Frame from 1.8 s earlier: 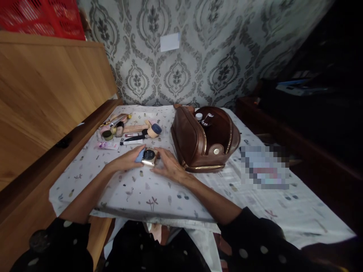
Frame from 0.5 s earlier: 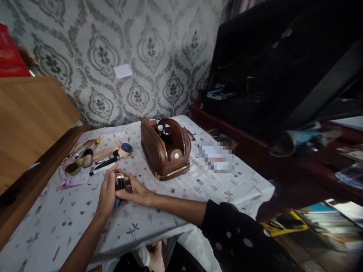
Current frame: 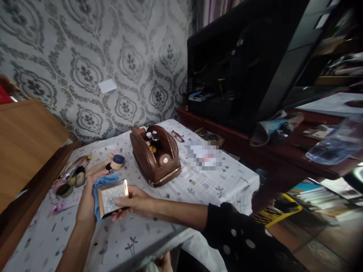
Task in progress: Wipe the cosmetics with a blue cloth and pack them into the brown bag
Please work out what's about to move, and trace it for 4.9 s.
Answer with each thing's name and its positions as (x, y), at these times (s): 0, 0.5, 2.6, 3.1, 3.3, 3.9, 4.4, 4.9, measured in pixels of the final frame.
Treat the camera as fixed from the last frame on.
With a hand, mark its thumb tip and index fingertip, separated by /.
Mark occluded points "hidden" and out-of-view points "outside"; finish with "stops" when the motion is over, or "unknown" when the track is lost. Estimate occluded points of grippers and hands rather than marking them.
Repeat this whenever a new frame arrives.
gold perfume bottle with black cap: (113, 198) (131, 170) hidden hidden hidden hidden (158, 157) (158, 158)
blue cloth: (102, 186) (122, 195) (147, 165) stops
left hand: (95, 172)/(108, 174) (116, 159)/(121, 161) (151, 167)/(158, 164) stops
right hand: (113, 204)/(109, 203) (131, 175)/(129, 173) unknown

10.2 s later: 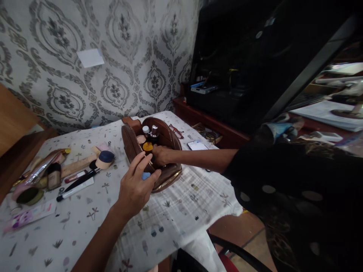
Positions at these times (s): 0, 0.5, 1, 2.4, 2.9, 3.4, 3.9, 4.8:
blue cloth: (146, 175) (146, 175) (146, 176) (99, 186) (98, 208) (100, 211) (100, 209) (99, 207)
beige jar with dark blue lid: (105, 159) (105, 159) (105, 159) (101, 163) (104, 184) (106, 192) stops
left hand: (151, 175)/(159, 171) (151, 175)/(160, 171) (151, 176)/(159, 171) (107, 164)/(103, 154) (98, 182)/(101, 173) (103, 187)/(108, 179) stops
right hand: (153, 164)/(154, 150) (156, 164)/(153, 155) (168, 178)/(167, 178) (106, 193)/(108, 173) (96, 201)/(102, 184) (102, 208)/(105, 185) (102, 210)/(105, 189) (101, 212)/(103, 190)

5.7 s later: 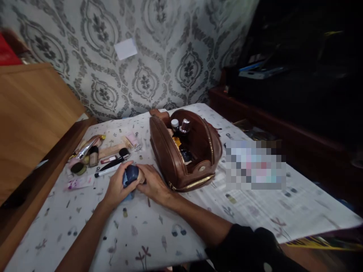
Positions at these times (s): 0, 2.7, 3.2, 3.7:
blue cloth: (129, 194) (123, 179) (120, 181) (122, 177)
beige jar with dark blue lid: (132, 175) (129, 161) stops
left hand: (136, 178)/(132, 163) (128, 168)/(124, 156) (125, 168)/(120, 157) (125, 169)/(121, 158)
right hand: (134, 184)/(132, 167) (211, 193)/(200, 186) (212, 195)/(197, 177) (179, 212)/(162, 204)

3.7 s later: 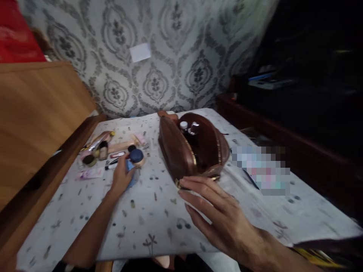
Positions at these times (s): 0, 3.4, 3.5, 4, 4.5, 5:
blue cloth: (130, 172) (125, 180) (127, 185) (123, 178) (116, 186) (123, 190)
foundation bottle with black cap: (103, 150) (137, 157) (138, 161) (132, 183) (129, 184) (132, 181)
left hand: (134, 165)/(130, 154) (131, 167)/(128, 160) (131, 169)/(132, 167) (127, 167)/(129, 172) (124, 165)/(122, 177) (123, 165)/(129, 167)

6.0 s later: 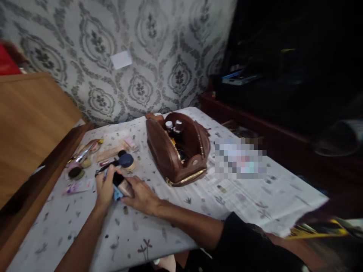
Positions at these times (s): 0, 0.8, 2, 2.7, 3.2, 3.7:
blue cloth: (116, 193) (110, 186) hidden (129, 167) (126, 172) (110, 169)
foundation bottle with black cap: (123, 185) (114, 176) (122, 182) (122, 182) hidden hidden
pink tube with silver cap: (130, 144) (130, 144) (134, 142) (131, 151) (134, 166) (123, 178)
left hand: (111, 166)/(118, 175) (98, 162)/(107, 167) (138, 144)/(132, 139) (132, 153)/(125, 144) (123, 163)/(128, 155) (109, 156)/(113, 151)
right hand: (119, 201)/(120, 182) (131, 192)/(122, 180) (131, 189)/(124, 185) (135, 164)/(134, 158) (136, 163)/(135, 158) (124, 176)/(120, 172)

